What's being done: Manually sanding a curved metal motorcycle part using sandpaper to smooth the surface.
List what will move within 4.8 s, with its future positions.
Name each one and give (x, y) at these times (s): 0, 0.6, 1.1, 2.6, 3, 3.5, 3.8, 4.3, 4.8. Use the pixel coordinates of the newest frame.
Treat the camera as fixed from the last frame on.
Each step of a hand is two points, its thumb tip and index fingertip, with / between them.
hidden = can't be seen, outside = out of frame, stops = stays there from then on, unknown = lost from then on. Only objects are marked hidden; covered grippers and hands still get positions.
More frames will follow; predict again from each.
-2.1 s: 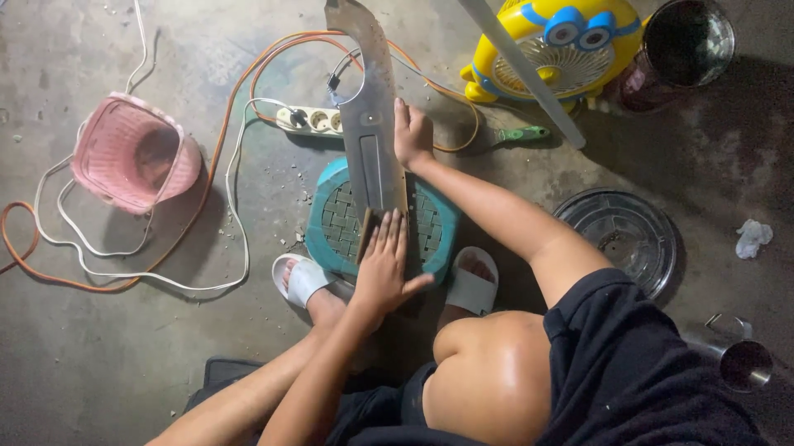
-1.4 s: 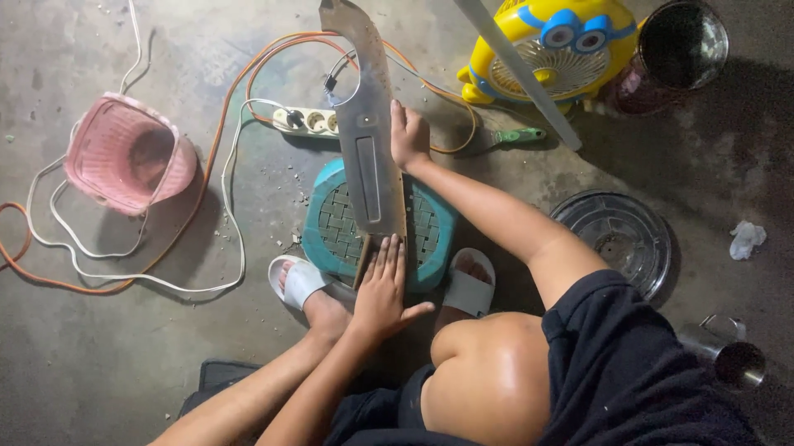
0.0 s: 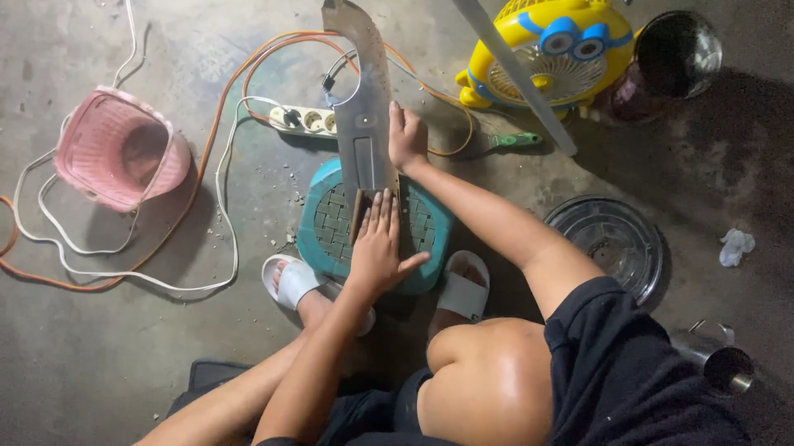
folded brown sandpaper: (370, 208) (371, 224) (373, 214) (374, 227) (375, 254) (373, 273) (378, 214) (375, 203) (372, 223)
left hand: (433, 258)/(393, 200) (437, 272)/(398, 213) (437, 262)/(400, 204) (431, 277)/(400, 219) (436, 307)/(403, 246) (429, 320)/(398, 263) (436, 251)/(403, 202) (436, 243)/(401, 192) (433, 267)/(397, 212)

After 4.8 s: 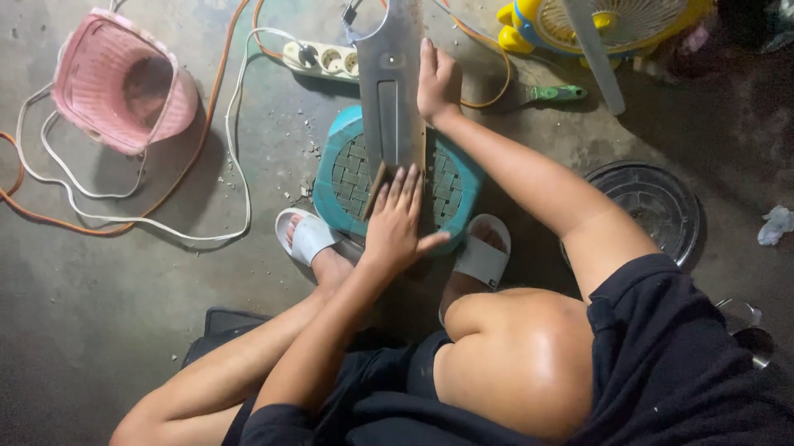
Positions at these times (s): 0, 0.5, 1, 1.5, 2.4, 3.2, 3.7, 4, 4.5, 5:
folded brown sandpaper: (388, 185) (388, 198) (387, 204) (383, 196) (388, 145) (388, 202) (388, 189) (387, 165) (388, 174) (387, 176)
left hand: (451, 234)/(416, 174) (450, 251)/(416, 188) (448, 256)/(415, 194) (445, 254)/(411, 186) (454, 186)/(414, 131) (453, 264)/(417, 195) (456, 246)/(417, 181) (454, 215)/(415, 156) (453, 223)/(416, 165) (456, 223)/(416, 165)
right hand: (427, 44)/(425, 73) (428, 44)/(423, 73) (425, 45)/(424, 74) (425, 40)/(420, 69) (422, 45)/(417, 72) (418, 47)/(411, 78) stops

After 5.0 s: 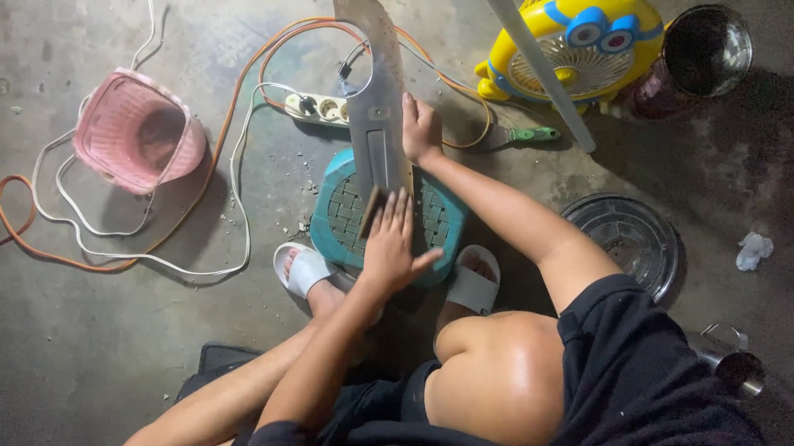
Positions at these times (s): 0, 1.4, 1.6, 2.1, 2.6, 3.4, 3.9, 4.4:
folded brown sandpaper: (382, 208) (382, 236) (383, 232) (387, 205) (385, 206) (380, 218) (382, 206) (389, 228)
left hand: (447, 252)/(410, 198) (439, 292)/(408, 229) (441, 290)/(405, 219) (449, 252)/(407, 188) (444, 253)/(407, 189) (436, 254)/(398, 201) (437, 239)/(399, 192) (446, 264)/(405, 212)
right hand: (406, 94)/(403, 122) (408, 91)/(401, 119) (407, 93)/(408, 118) (412, 93)/(409, 114) (409, 93)/(406, 114) (438, 21)/(440, 29) unknown

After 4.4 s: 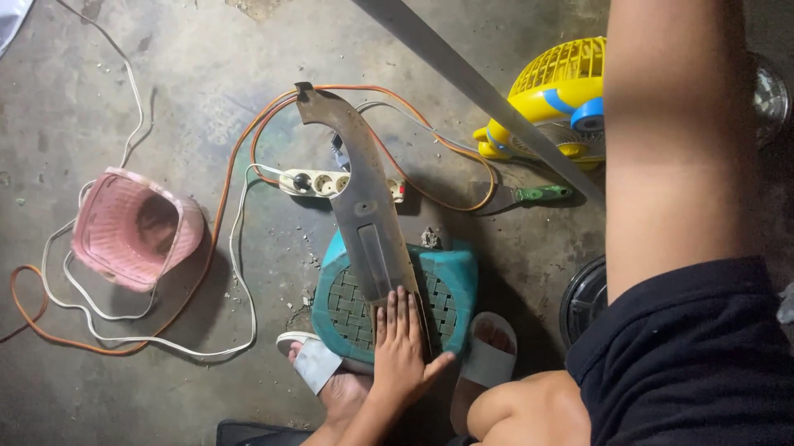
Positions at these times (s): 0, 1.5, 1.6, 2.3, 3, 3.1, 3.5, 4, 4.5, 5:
curved grey metal motorcycle part: (370, 227) (371, 223) (369, 224) (356, 219) (358, 205) (360, 205) (363, 206) (366, 199) stops
folded brown sandpaper: (392, 313) (395, 313) (393, 316) (386, 312) (395, 320) (397, 331) (396, 316) (398, 312) (392, 309) (393, 307)
left hand: (454, 350)/(408, 296) (443, 339)/(409, 296) (433, 334)/(407, 295) (443, 340)/(410, 290) (456, 362)/(420, 298) (458, 372)/(424, 309) (455, 348)/(417, 293) (457, 344)/(418, 288) stops
right hand: (505, 38)/(501, 30) (445, 69)/(440, 52) (428, 131)/(422, 116) (387, 204)/(372, 193) (392, 198)/(390, 198) (393, 198)/(391, 198) (396, 199)/(395, 199) (399, 192)/(402, 192) stops

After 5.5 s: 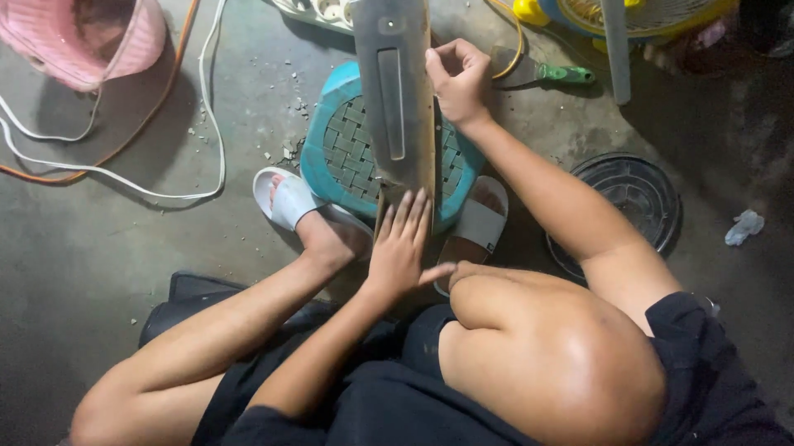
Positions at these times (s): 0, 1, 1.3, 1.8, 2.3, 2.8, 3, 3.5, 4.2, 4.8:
curved grey metal motorcycle part: (391, 59) (391, 79) (395, 88) (384, 56) (385, 62) (392, 65) (387, 60) (401, 60) stops
folded brown sandpaper: (399, 212) (400, 225) (384, 229) (401, 197) (404, 206) (392, 183) (396, 191) (403, 187) (401, 204) (405, 155)
left hand: (459, 263)/(425, 196) (453, 278)/(429, 213) (434, 270)/(410, 214) (460, 262)/(425, 184) (456, 270)/(429, 195) (447, 256)/(417, 174) (455, 267)/(422, 183) (458, 250)/(427, 178) (455, 273)/(428, 195) (466, 217)/(432, 145)
right hand: (430, 55)/(431, 64) (430, 52)/(430, 63) (429, 52)/(428, 56) (421, 49)/(424, 60) (418, 57)/(421, 70) (422, 54)/(421, 62) (426, 39)/(417, 65) (442, 35)/(431, 62) stops

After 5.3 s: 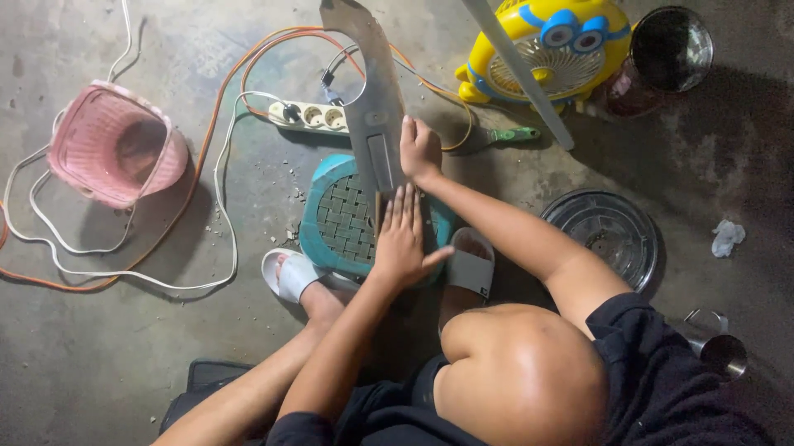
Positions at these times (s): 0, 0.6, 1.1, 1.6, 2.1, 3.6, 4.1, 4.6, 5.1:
folded brown sandpaper: (393, 208) (392, 200) (396, 219) (393, 236) (386, 219) (378, 181) (393, 192) (408, 203) (392, 219)
left hand: (456, 256)/(416, 196) (454, 240)/(413, 189) (458, 266)/(418, 208) (457, 287)/(417, 226) (450, 255)/(406, 203) (441, 221)/(400, 167) (447, 220)/(412, 176) (468, 240)/(431, 185) (453, 255)/(413, 201)
right hand: (408, 115)/(405, 138) (408, 118)/(407, 141) (411, 117)/(407, 143) (408, 118)/(405, 143) (390, 124)/(391, 142) (403, 116)/(402, 138) (400, 119)/(404, 141) stops

